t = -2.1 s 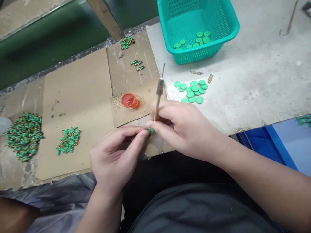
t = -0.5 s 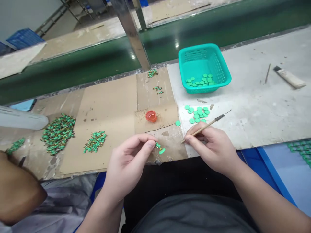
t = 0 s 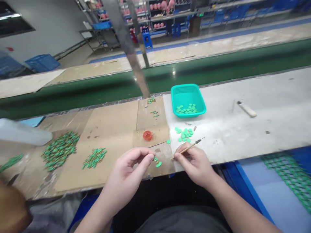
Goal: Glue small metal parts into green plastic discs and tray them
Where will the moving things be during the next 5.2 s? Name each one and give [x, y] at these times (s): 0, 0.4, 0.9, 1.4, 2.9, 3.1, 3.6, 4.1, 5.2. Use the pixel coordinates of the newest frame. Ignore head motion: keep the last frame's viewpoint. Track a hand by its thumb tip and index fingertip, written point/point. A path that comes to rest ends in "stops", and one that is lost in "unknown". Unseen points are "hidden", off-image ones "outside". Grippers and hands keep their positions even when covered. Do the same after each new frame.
wooden stick tool with metal tip: [188, 148] [235, 158] [248, 161] [193, 168] [182, 142] [165, 131] [151, 132] [151, 133] [171, 136]
green and gold part on green disc: [157, 162] [220, 122] [223, 119] stops
green plastic disc: [168, 141] [168, 141] [168, 141] [168, 141] [153, 157] [154, 158] [158, 160] stops
left hand: [151, 156]/[151, 162] [223, 120]/[218, 121] [229, 141]/[224, 146] [191, 176]/[186, 189] [149, 164]/[153, 163] [149, 167]/[154, 163] [150, 171]/[155, 165] stops
right hand: [175, 154]/[175, 162] [226, 157]/[221, 162] [235, 159]/[229, 165] [184, 158]/[180, 158] [169, 138]/[161, 134] [155, 134]/[149, 137] [141, 133]/[144, 141] [141, 134]/[143, 142] [162, 136]/[163, 143]

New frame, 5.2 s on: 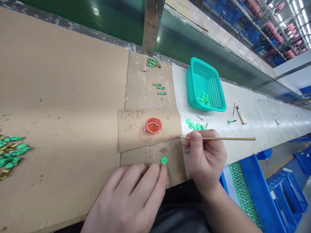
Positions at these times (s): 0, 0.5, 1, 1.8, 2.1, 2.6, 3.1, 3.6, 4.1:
wooden stick tool with metal tip: [216, 138] [210, 189] [209, 188] [221, 127] [197, 119] [195, 118] [229, 144] [212, 188] [213, 189]
left hand: [154, 182]/[164, 169] [157, 187]/[163, 175] [159, 186]/[163, 175] [155, 181]/[164, 168] [155, 181]/[163, 171] [154, 182]/[161, 173] [156, 180]/[164, 168] [158, 184]/[164, 172] [158, 186]/[163, 173]
right hand: [192, 133]/[189, 143] [186, 176]/[178, 179] [183, 175]/[177, 180] [178, 124]/[177, 135] [164, 119]/[167, 133] [163, 118]/[166, 133] [181, 134]/[178, 142] [189, 173]/[183, 176] [186, 172]/[182, 178]

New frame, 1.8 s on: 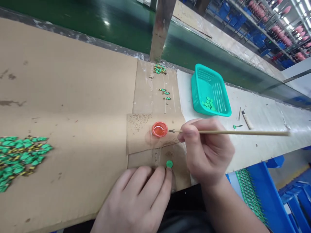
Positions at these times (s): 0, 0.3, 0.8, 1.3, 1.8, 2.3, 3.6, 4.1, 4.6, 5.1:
wooden stick tool with metal tip: [226, 132] [202, 124] [200, 123] [234, 149] [218, 192] [219, 194] [202, 188] [213, 180] [212, 178] [223, 148]
green plastic disc: [169, 164] [169, 164] [169, 164] [169, 164] [170, 163] [170, 163] [175, 167] stops
left hand: [160, 184]/[169, 172] [161, 184]/[168, 175] [159, 185]/[166, 176] [161, 183]/[169, 171] [163, 187]/[169, 175] [163, 189]/[168, 176] [158, 190]/[161, 182] unknown
right hand: [184, 128]/[183, 139] [170, 123]/[173, 137] [169, 122]/[172, 136] [187, 139]/[184, 146] [194, 177]/[188, 179] [192, 175]/[188, 181] [192, 175]/[198, 183] [195, 185]/[198, 194] [199, 175]/[201, 172] [217, 159]/[218, 143]

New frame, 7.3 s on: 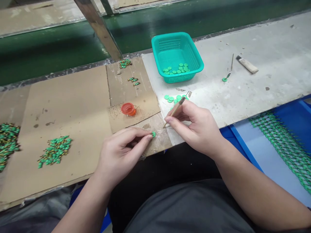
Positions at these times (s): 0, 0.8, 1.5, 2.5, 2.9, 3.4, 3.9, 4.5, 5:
wooden stick tool with metal tip: [176, 109] [172, 111] [155, 117] [170, 126] [164, 122] [177, 117] [174, 116] [175, 122] [249, 124]
green plastic disc: [154, 134] [154, 134] [153, 135] [153, 136] [154, 136] [154, 134] [140, 142] [141, 145] [213, 80]
small green and gold part: [151, 135] [151, 135] [151, 136] hidden hidden [153, 134] [136, 136] [136, 136] [215, 75]
left hand: [149, 136]/[151, 137] [149, 138]/[151, 139] [147, 138]/[151, 137] [149, 137]/[151, 137] [150, 136]/[153, 137] [149, 136]/[152, 137] [137, 134]/[134, 136] [131, 129]/[132, 136] [223, 74]/[212, 75]
right hand: [167, 119]/[173, 124] [157, 123]/[165, 129] [148, 128]/[151, 132] [154, 133]/[156, 138] [152, 131]/[154, 137] [160, 127]/[163, 135] [163, 123]/[167, 129] [166, 127]/[167, 134] [249, 123]/[234, 132]

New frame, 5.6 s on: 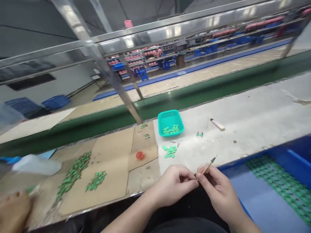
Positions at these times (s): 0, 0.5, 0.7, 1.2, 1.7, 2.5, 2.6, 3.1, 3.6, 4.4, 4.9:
wooden stick tool with metal tip: [207, 168] [172, 163] [169, 161] [163, 176] [164, 164] [141, 149] [141, 149] [141, 150] [141, 150] [147, 175] [148, 174]
green plastic disc: hidden [163, 157] [165, 156] [150, 168] [144, 173] stops
left hand: [199, 182]/[193, 189] [160, 179]/[159, 192] [140, 181]/[143, 194] [138, 181]/[141, 187] [145, 175]/[147, 174] [144, 186]/[147, 181] [145, 187]/[147, 181] [144, 186]/[146, 181] [144, 187]/[147, 181] [145, 186]/[147, 180] [145, 187]/[147, 183]
right hand: [196, 172]/[197, 179] [168, 158]/[166, 160] [167, 157]/[165, 157] [155, 162]/[157, 168] [158, 156]/[153, 155] [133, 154]/[137, 159] [133, 154]/[138, 159] [134, 154]/[138, 160] [134, 155]/[137, 161] [143, 173]/[141, 177] [143, 173]/[142, 179]

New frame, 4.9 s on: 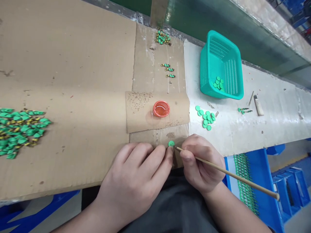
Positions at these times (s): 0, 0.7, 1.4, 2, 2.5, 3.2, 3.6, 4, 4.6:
wooden stick tool with metal tip: [224, 170] [248, 155] [210, 101] [251, 149] [227, 164] [226, 162] [222, 155] [201, 166] [191, 165]
green plastic disc: [171, 144] [171, 144] [170, 144] [171, 144] [171, 144] [171, 144] [172, 144] [181, 151] [178, 162]
left hand: [165, 161]/[168, 156] [165, 160]/[170, 152] [164, 161]/[169, 153] [163, 160]/[170, 151] [165, 160]/[170, 151] [166, 159]/[170, 152] [164, 158]/[169, 153] [168, 158]/[172, 154] [118, 143]/[119, 136]
right hand: [185, 151]/[183, 162] [198, 140]/[197, 148] [171, 99]/[175, 117] [194, 132]/[192, 141] [188, 150]/[187, 156] [186, 148]/[186, 157] [200, 145]/[196, 138] [189, 148]/[181, 149] [181, 162]/[179, 159]

